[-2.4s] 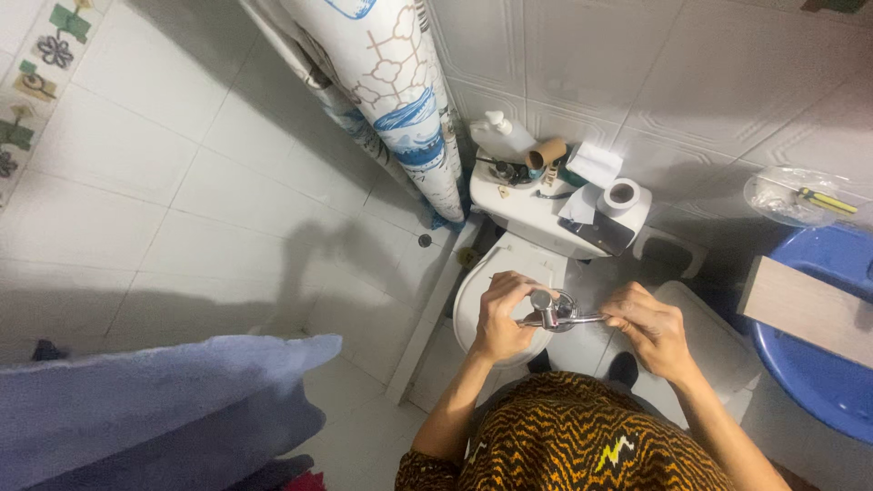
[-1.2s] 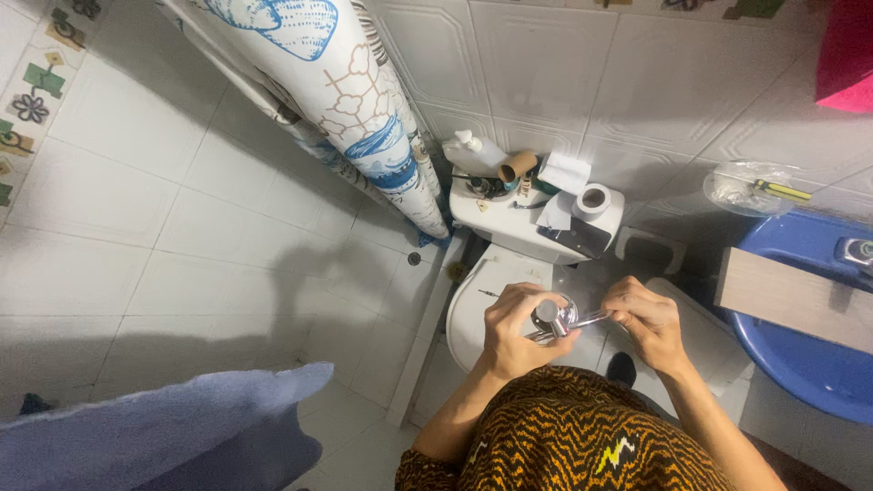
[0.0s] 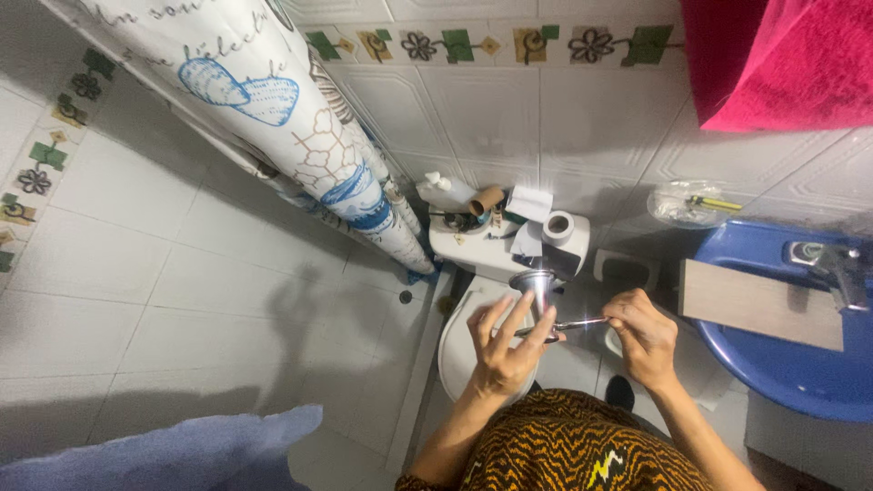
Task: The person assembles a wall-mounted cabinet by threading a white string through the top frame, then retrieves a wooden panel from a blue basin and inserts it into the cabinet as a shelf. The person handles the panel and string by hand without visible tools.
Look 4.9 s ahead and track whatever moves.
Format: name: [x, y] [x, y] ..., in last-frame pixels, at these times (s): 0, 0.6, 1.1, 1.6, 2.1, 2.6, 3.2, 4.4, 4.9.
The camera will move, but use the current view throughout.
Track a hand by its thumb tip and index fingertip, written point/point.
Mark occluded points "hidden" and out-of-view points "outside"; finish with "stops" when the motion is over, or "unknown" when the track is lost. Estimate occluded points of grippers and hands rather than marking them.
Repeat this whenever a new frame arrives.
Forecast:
chrome towel ring: [548, 312] [558, 283] [564, 286] [543, 311] [526, 317] [523, 328] [520, 371] [505, 371] [468, 365]
left hand: [560, 332]/[553, 312] [565, 321]/[556, 291] [565, 330]/[554, 302] [525, 337]/[502, 297] [459, 335]/[453, 324] [460, 329]/[457, 326] [476, 363]/[475, 364] [471, 368]/[463, 364] [525, 362]/[523, 357]
right hand: [605, 316]/[606, 311] [611, 304]/[607, 299] [612, 314]/[610, 307] [576, 320]/[574, 312] [546, 312]/[540, 313] [537, 306]/[528, 314] [512, 338]/[513, 336] [507, 346]/[499, 334] [551, 341]/[552, 333]

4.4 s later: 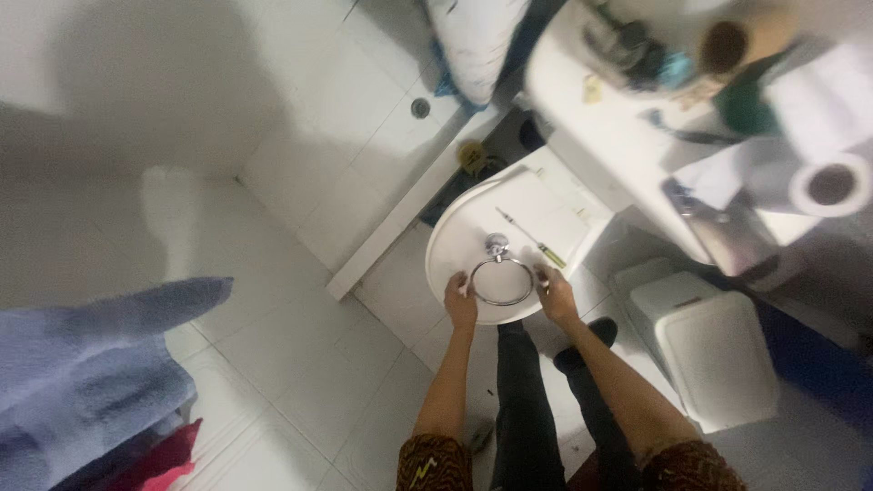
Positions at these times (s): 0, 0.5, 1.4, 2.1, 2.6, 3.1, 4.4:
chrome towel ring: [501, 276] [461, 246] [461, 246] hidden hidden hidden hidden
left hand: [471, 279]/[463, 270] [566, 352]/[564, 341] outside outside outside outside outside
right hand: [536, 281]/[534, 260] [625, 348]/[630, 334] outside outside outside outside outside

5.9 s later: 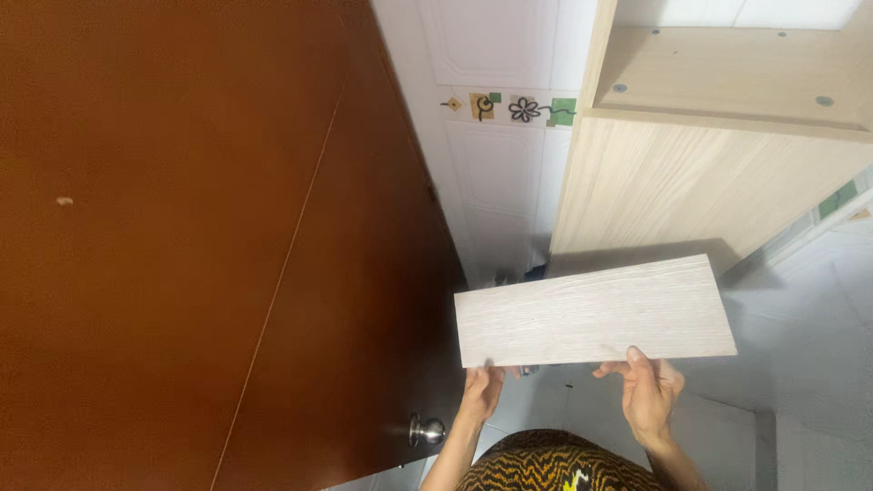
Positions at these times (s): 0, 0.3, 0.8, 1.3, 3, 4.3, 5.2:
pale wooden shelf panel: [595, 315] [592, 320] [657, 281] [596, 311] [518, 408] [532, 407] [503, 377]
light wood cabinet door: [675, 191] [675, 191] [675, 191] [675, 191] [789, 308] [809, 315] [734, 308]
left hand: [484, 371]/[505, 349] [493, 358]/[501, 348] [506, 313]/[501, 279] [491, 326]/[498, 317] [470, 410]/[476, 409] [484, 429]/[492, 429] [461, 393]/[469, 398]
right hand: [636, 355]/[622, 366] [635, 358]/[628, 386] [705, 346]/[685, 370] [626, 374]/[596, 379] outside [788, 457]/[834, 471] [711, 327]/[730, 284]

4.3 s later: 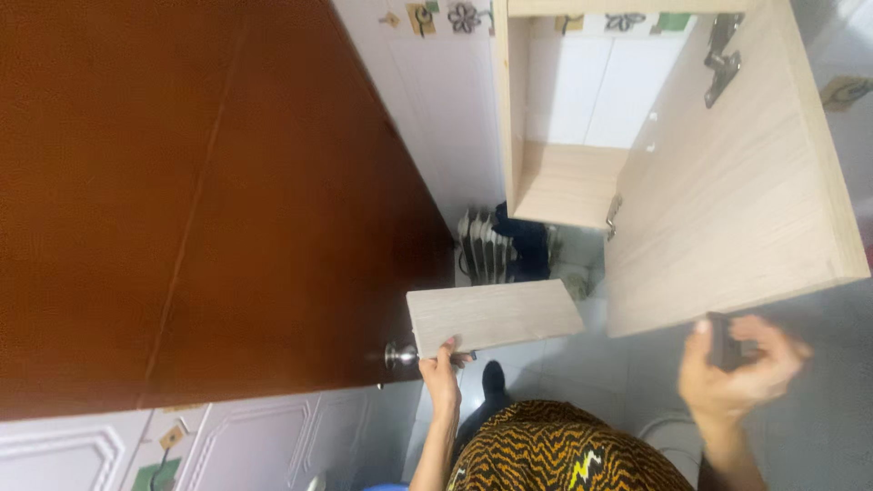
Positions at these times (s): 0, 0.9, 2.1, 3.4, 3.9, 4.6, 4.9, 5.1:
pale wooden shelf panel: [494, 316] [465, 292] [461, 300] [470, 299] [476, 299] [473, 292] [476, 296] [477, 310]
light wood cabinet door: [723, 184] [632, 170] [609, 96] [606, 117] [611, 116] [611, 109] [616, 159] [699, 189]
left hand: [449, 339]/[458, 339] [425, 310]/[434, 314] [428, 315]/[430, 340] [434, 312]/[436, 333] [440, 309]/[442, 328] [440, 301]/[439, 323] [439, 304]/[438, 324] [439, 308]/[441, 325]
right hand: [702, 318]/[740, 324] [612, 192]/[627, 146] [505, 59]/outside [490, 95]/[525, 25] [494, 81]/[528, 5] [539, 33]/outside [575, 149]/[594, 111] [722, 218]/[728, 186]

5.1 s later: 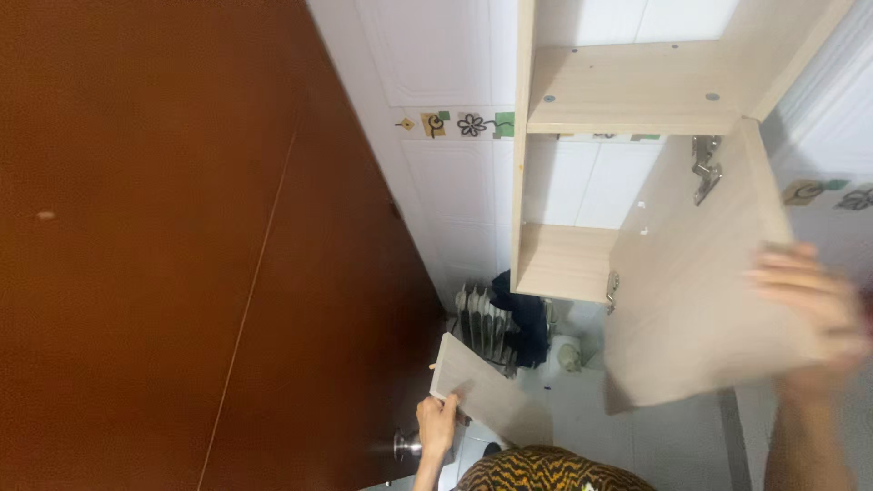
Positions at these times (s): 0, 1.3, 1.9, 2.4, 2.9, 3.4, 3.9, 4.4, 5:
pale wooden shelf panel: [492, 394] [468, 381] [487, 375] [472, 382] [483, 372] [518, 340] [550, 338] [571, 305] [564, 266]
light wood cabinet door: [709, 280] [613, 209] [700, 266] [617, 225] [612, 205] [619, 181] stops
left hand: [454, 394]/[456, 412] [440, 394]/[436, 418] [458, 385]/[451, 411] [442, 392]/[439, 415] [445, 380]/[446, 399] [451, 361]/[456, 358] [457, 348]/[468, 346] [478, 313]/[481, 307] [479, 274]/[488, 277]
right hand: [749, 312]/[746, 282] [539, 206]/[560, 164] [700, 388]/[773, 298] [501, 229]/[557, 166] [502, 174]/[553, 113] [576, 237]/[613, 192] [663, 366]/[649, 371] [676, 335]/[659, 331] [664, 287]/[645, 286]

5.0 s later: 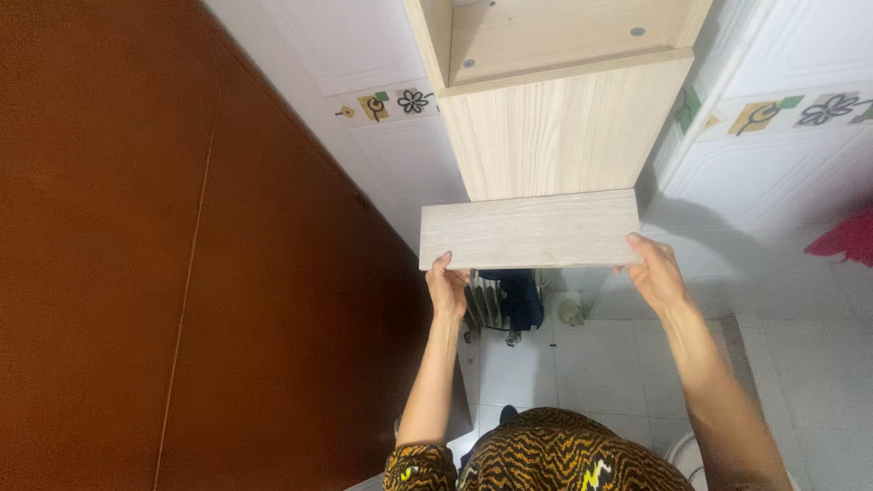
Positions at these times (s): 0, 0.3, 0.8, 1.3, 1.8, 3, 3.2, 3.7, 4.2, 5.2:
pale wooden shelf panel: [531, 232] [528, 230] [528, 232] [528, 228] [528, 230] [532, 234] [531, 233] [530, 232] [532, 238] [565, 276]
left hand: [447, 254]/[458, 254] [444, 252]/[455, 254] [443, 250]/[452, 249] [441, 258]/[454, 249] [429, 196]/[419, 196] [470, 205]/[469, 203] [469, 205]/[471, 201] [468, 203]/[462, 205] [468, 210]/[467, 208] [485, 284]/[482, 289]
right hand: [633, 237]/[615, 238] [632, 236]/[613, 237] [631, 235]/[615, 234] [632, 235]/[628, 229] [630, 238]/[625, 232] [633, 239]/[622, 239] [633, 237]/[623, 236] [631, 237]/[620, 236] [631, 242]/[618, 240] [664, 245]/[652, 249]

